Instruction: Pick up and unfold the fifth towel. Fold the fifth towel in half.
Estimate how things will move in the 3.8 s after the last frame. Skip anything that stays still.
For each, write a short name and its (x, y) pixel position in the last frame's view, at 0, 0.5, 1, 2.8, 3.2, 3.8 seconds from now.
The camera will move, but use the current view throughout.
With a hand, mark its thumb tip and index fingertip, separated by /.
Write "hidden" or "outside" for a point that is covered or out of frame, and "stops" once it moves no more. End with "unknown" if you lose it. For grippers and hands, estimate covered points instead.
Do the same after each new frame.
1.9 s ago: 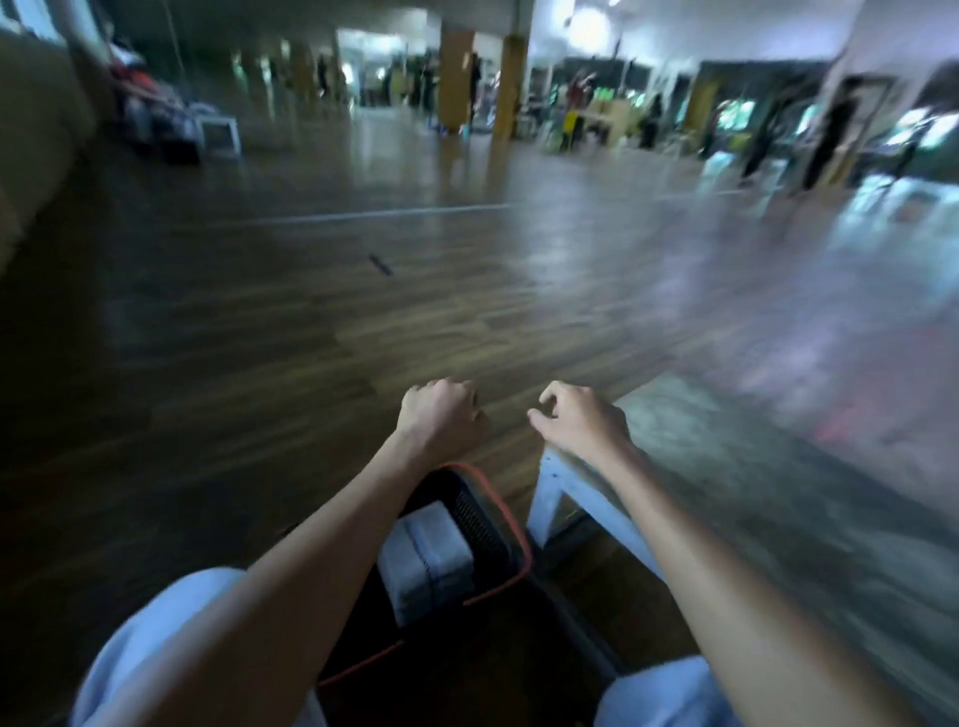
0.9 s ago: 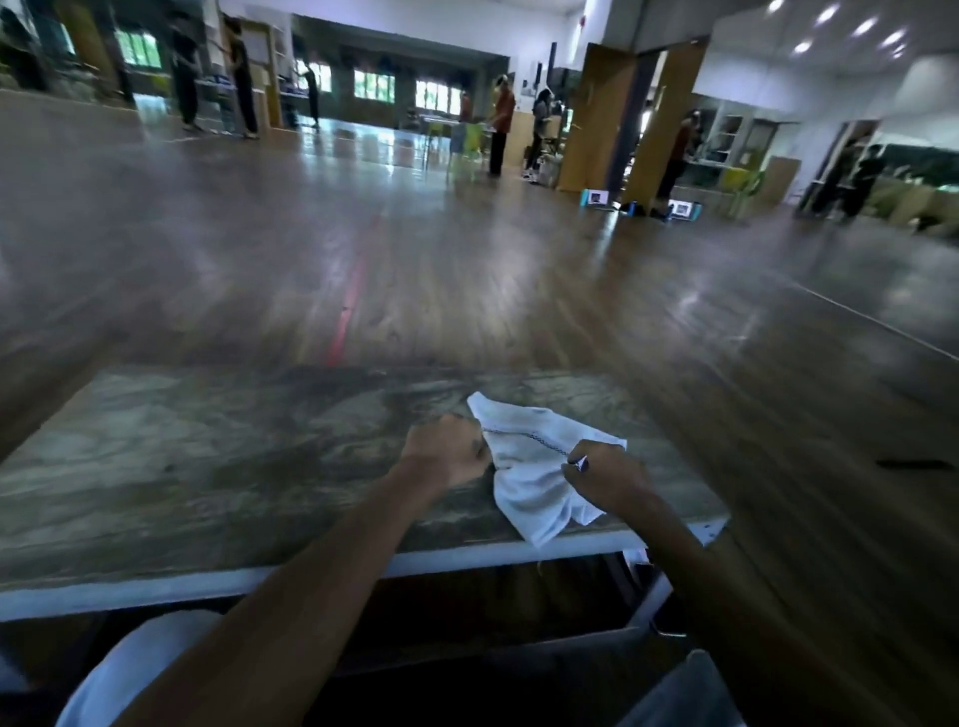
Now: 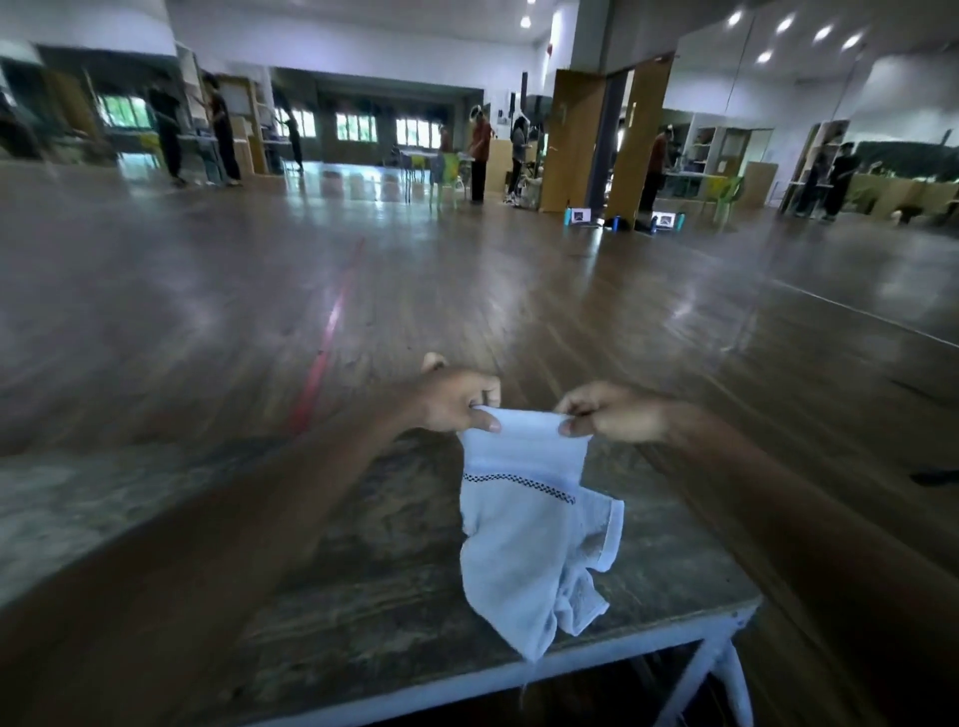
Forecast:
white towel with checkered stripe: (527, 525) (400, 361) (403, 567) (231, 287) (160, 118) outside
left hand: (502, 422)/(490, 411) (13, 104)/(16, 109) (344, 8)/(318, 81) outside outside outside
right hand: (561, 435)/(558, 436) (543, 34)/(550, 62) outside outside outside (538, 614)/(520, 626)

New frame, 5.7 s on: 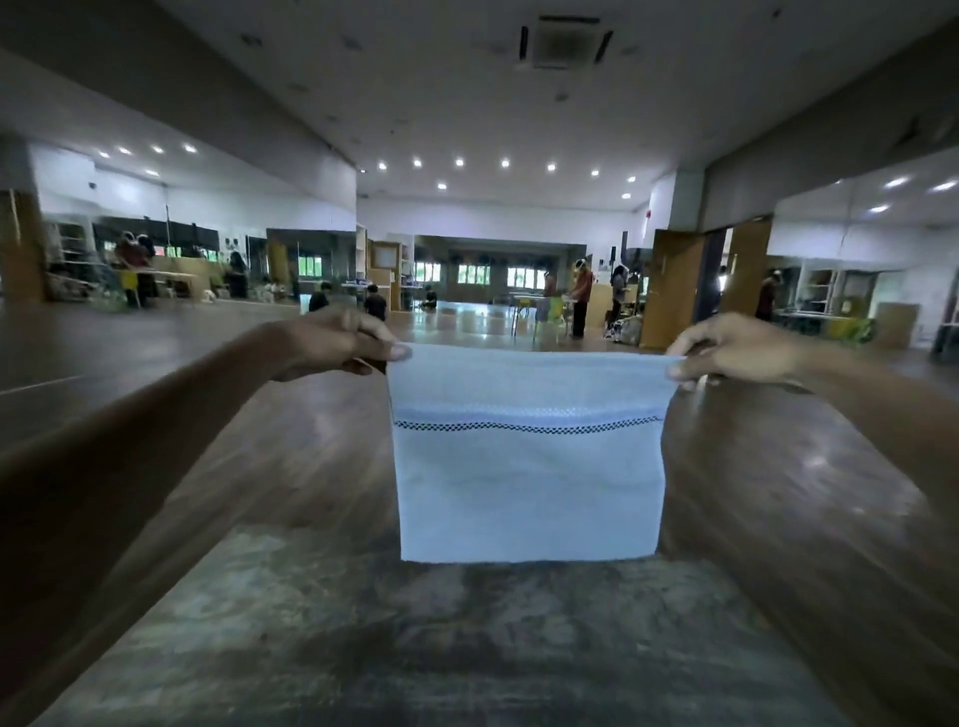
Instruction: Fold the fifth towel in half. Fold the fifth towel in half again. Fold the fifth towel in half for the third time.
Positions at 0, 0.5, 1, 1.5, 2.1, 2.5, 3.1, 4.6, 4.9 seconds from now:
white towel with checkered stripe: (529, 454) (536, 532) (502, 500) (495, 692) (500, 674) (490, 663) (495, 660) (490, 682) (490, 682)
left hand: (393, 365)/(396, 362) (390, 384)/(388, 392) (396, 452)/(394, 447) (373, 696)/(367, 700) (408, 607)/(409, 602) (403, 589)/(401, 582) (389, 583)/(395, 575) (403, 658)/(385, 623) (347, 676)/(338, 661)
right hand: (670, 377)/(671, 379) (697, 400)/(696, 407) (640, 496)/(640, 494) (616, 715)/(617, 718) (590, 627)/(593, 618) (589, 622)/(588, 625) (614, 611)/(605, 601) (569, 668)/(589, 634) (572, 620)/(593, 623)

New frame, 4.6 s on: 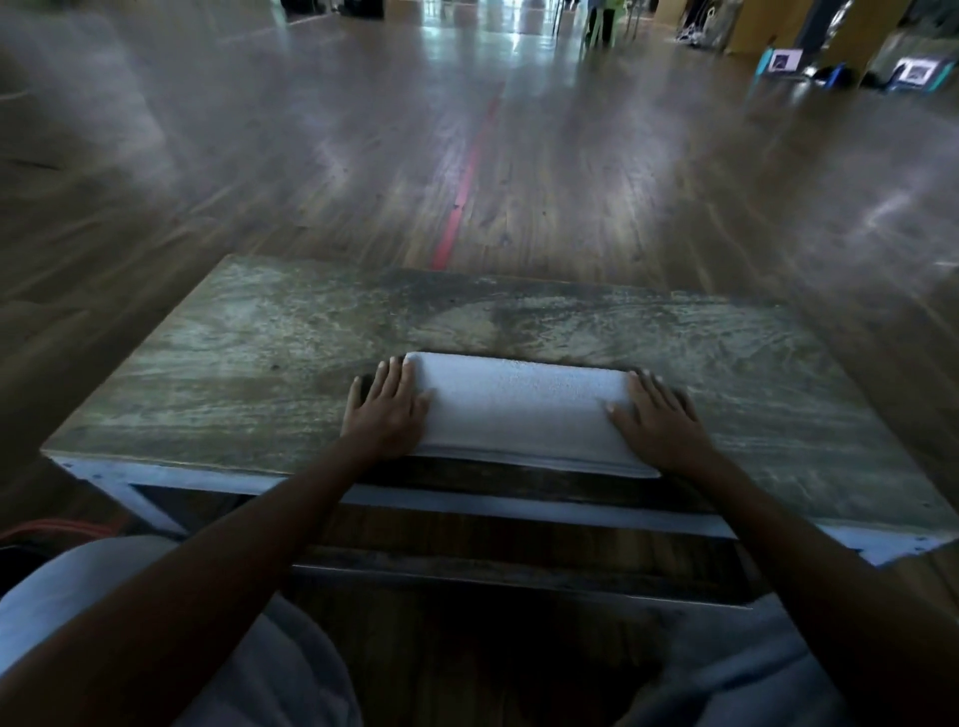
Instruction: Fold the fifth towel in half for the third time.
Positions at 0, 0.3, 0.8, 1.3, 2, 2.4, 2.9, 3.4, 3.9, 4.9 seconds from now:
white towel with checkered stripe: (520, 412) (520, 412) (518, 416) (587, 404) (586, 400) (591, 424) (598, 435) (617, 433) (621, 429) (625, 431)
left hand: (428, 391)/(406, 358) (368, 406)/(359, 391) (401, 436)/(383, 434) (563, 426)/(553, 410) (655, 458)/(652, 448) (572, 372)/(569, 341) (572, 388)/(543, 396) (569, 388)/(552, 396) (592, 480)/(576, 487) (649, 421)/(633, 382)
right hand: (611, 406)/(635, 375) (619, 361)/(639, 365) (411, 383)/(421, 371) (584, 351)/(570, 339) (633, 356)/(625, 344) (601, 370)/(600, 345) (621, 379)/(638, 363) (647, 387)/(661, 366) (576, 421)/(580, 386) (678, 471)/(678, 465)

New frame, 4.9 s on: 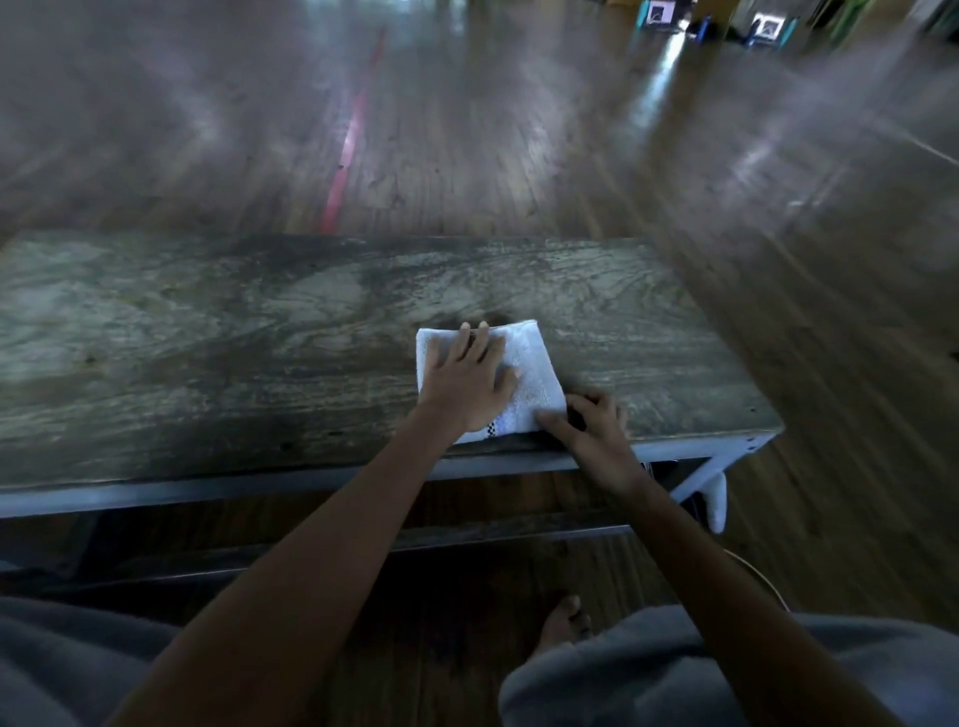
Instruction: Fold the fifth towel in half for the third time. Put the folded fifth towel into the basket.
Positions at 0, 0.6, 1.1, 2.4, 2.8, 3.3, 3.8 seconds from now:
white towel with checkered stripe: (498, 381) (497, 380) (484, 376) outside outside outside outside
left hand: (514, 367)/(501, 331) (500, 359)/(486, 320) (448, 362)/(415, 325) unknown
right hand: (540, 412)/(544, 406) (563, 383)/(592, 413) (505, 348)/(552, 325) outside outside outside outside

